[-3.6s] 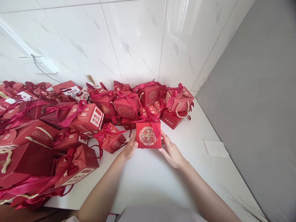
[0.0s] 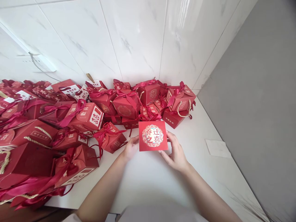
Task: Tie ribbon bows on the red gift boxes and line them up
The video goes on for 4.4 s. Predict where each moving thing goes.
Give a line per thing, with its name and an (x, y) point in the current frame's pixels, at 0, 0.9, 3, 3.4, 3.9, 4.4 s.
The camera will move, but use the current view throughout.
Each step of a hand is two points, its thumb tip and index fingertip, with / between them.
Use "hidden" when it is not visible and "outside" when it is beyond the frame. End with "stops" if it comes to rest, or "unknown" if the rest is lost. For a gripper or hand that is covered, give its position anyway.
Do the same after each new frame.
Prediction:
left hand: (139, 137)/(146, 134) (141, 137)/(146, 128) (137, 137)/(138, 132) (139, 137)/(141, 130) (139, 133)/(137, 129) (132, 128)/(141, 130)
right hand: (160, 150)/(165, 131) (161, 149)/(165, 129) (164, 147)/(161, 138) (169, 137)/(168, 130) (178, 130)/(177, 137) (175, 130)/(169, 136)

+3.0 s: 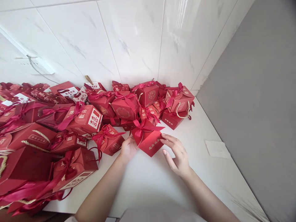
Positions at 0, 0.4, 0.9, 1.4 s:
left hand: (136, 139)/(137, 134) (139, 139)/(140, 132) (138, 135)/(137, 131) (131, 130)/(140, 132)
right hand: (164, 150)/(161, 141) (169, 139)/(168, 132) (177, 132)/(176, 139) (174, 131)/(169, 137)

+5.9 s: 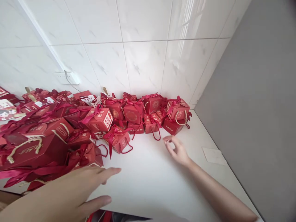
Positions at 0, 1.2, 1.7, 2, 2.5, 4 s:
red gift box with ribbon bow and dark red cord handles: (86, 158) (107, 168) (152, 142) (153, 147) (154, 140) (151, 142)
left hand: (109, 190)/(118, 170) (105, 177)/(103, 161) (150, 150)/(147, 130) (148, 137)/(148, 133) (143, 136)/(140, 136) (144, 159)/(143, 163)
right hand: (166, 141)/(165, 139) (154, 145)/(150, 140) (163, 133)/(160, 131) (173, 140)/(170, 138) (172, 143)/(171, 136) (162, 152)/(159, 147)

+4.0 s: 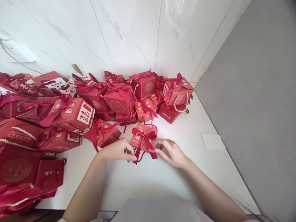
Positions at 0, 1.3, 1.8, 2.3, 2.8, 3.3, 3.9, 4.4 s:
red gift box with ribbon bow and dark red cord handles: (144, 138) (149, 140) (146, 144) (147, 143) (147, 144) (147, 145) (149, 148) (151, 146)
left hand: (137, 160)/(135, 163) (137, 148)/(131, 156) (145, 140)/(146, 140) (145, 141)/(145, 141) (146, 140)/(146, 141) (140, 144)/(140, 136) (139, 146)/(136, 149) (142, 145)/(137, 149)
right hand: (157, 150)/(154, 144) (156, 149)/(156, 131) (152, 156)/(150, 137) (155, 149)/(152, 135) (160, 143)/(155, 132) (156, 147)/(153, 133) (165, 147)/(159, 145) (148, 168)/(142, 161)

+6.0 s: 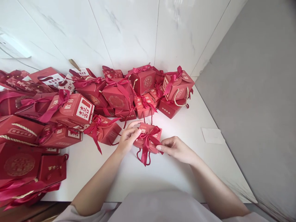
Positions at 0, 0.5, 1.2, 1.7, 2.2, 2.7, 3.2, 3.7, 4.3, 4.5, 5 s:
left hand: (141, 129)/(140, 140) (139, 129)/(133, 139) (138, 130)/(134, 138) (138, 128)/(140, 136) (138, 127)/(140, 135) (144, 140)/(138, 140) (141, 135)/(137, 141) (141, 133)/(139, 139) (143, 142)/(142, 131) (144, 145)/(144, 140) (145, 149)/(150, 151)
right hand: (158, 146)/(167, 155) (158, 148)/(157, 156) (162, 141)/(163, 142) (144, 160)/(138, 158) (155, 157)/(150, 157) (163, 137)/(160, 134) (158, 137)/(152, 134) (160, 137)/(156, 135) (159, 137)/(153, 132) (157, 138)/(151, 135) (161, 138)/(153, 134)

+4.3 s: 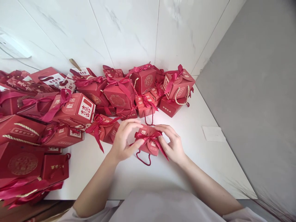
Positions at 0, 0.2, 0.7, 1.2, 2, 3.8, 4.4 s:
red gift box with ribbon bow and dark red cord handles: (148, 140) (148, 140) (150, 141) (156, 136) (156, 137) (155, 130) (151, 131)
left hand: (145, 140)/(143, 129) (146, 143)/(145, 138) (147, 147)/(152, 148) (146, 141)/(152, 142) (145, 141)/(149, 142) (150, 139)/(149, 126) (150, 143)/(148, 123)
right hand: (160, 135)/(155, 130) (159, 136)/(152, 133) (162, 136)/(155, 132) (168, 129)/(162, 125) (167, 129)/(158, 123) (172, 126)/(167, 116) (159, 136)/(163, 116)

